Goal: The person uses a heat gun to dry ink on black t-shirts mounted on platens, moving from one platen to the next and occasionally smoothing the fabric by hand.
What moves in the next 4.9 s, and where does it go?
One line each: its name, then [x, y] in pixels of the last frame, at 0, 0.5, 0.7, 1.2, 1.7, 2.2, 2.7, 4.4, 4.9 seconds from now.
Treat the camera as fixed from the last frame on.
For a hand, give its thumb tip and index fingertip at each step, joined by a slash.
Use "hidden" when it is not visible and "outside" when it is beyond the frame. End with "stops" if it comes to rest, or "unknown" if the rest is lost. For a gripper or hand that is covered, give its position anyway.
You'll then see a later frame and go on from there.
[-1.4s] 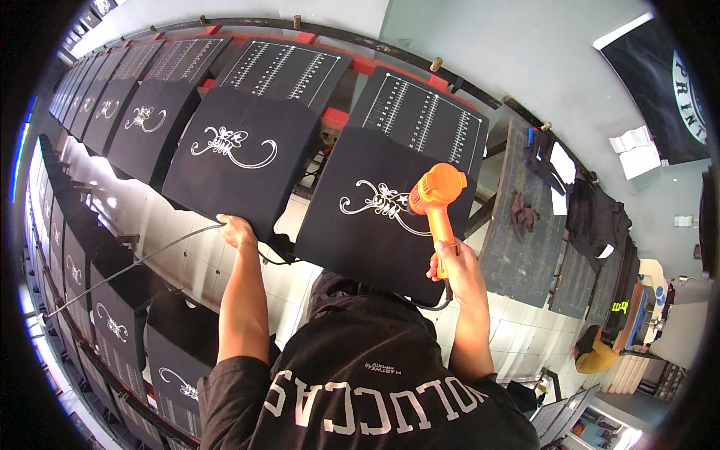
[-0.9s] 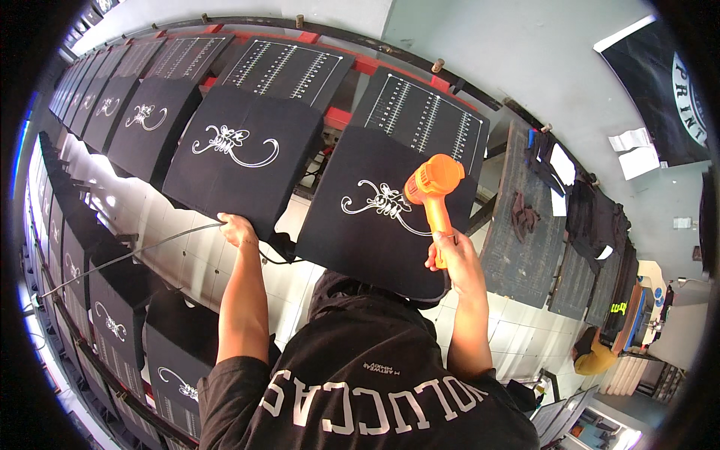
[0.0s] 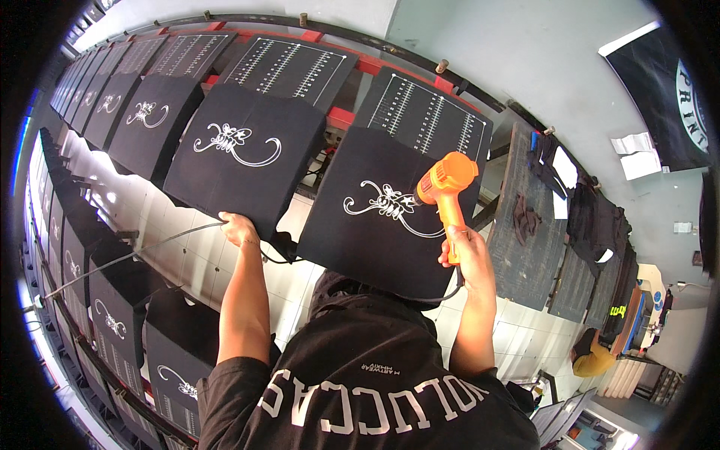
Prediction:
orange heat gun: [448, 193] [441, 194] [437, 197] [432, 215] [438, 224] [450, 230] [461, 237] [477, 212] [473, 214]
right hand: [452, 227]/[446, 234] [447, 230]/[440, 237] [445, 232]/[439, 239] [438, 255]/[431, 257] [446, 264]/[438, 265] [453, 271]/[447, 274] [466, 275]/[459, 278] [476, 245]/[467, 249] [471, 250]/[463, 254]

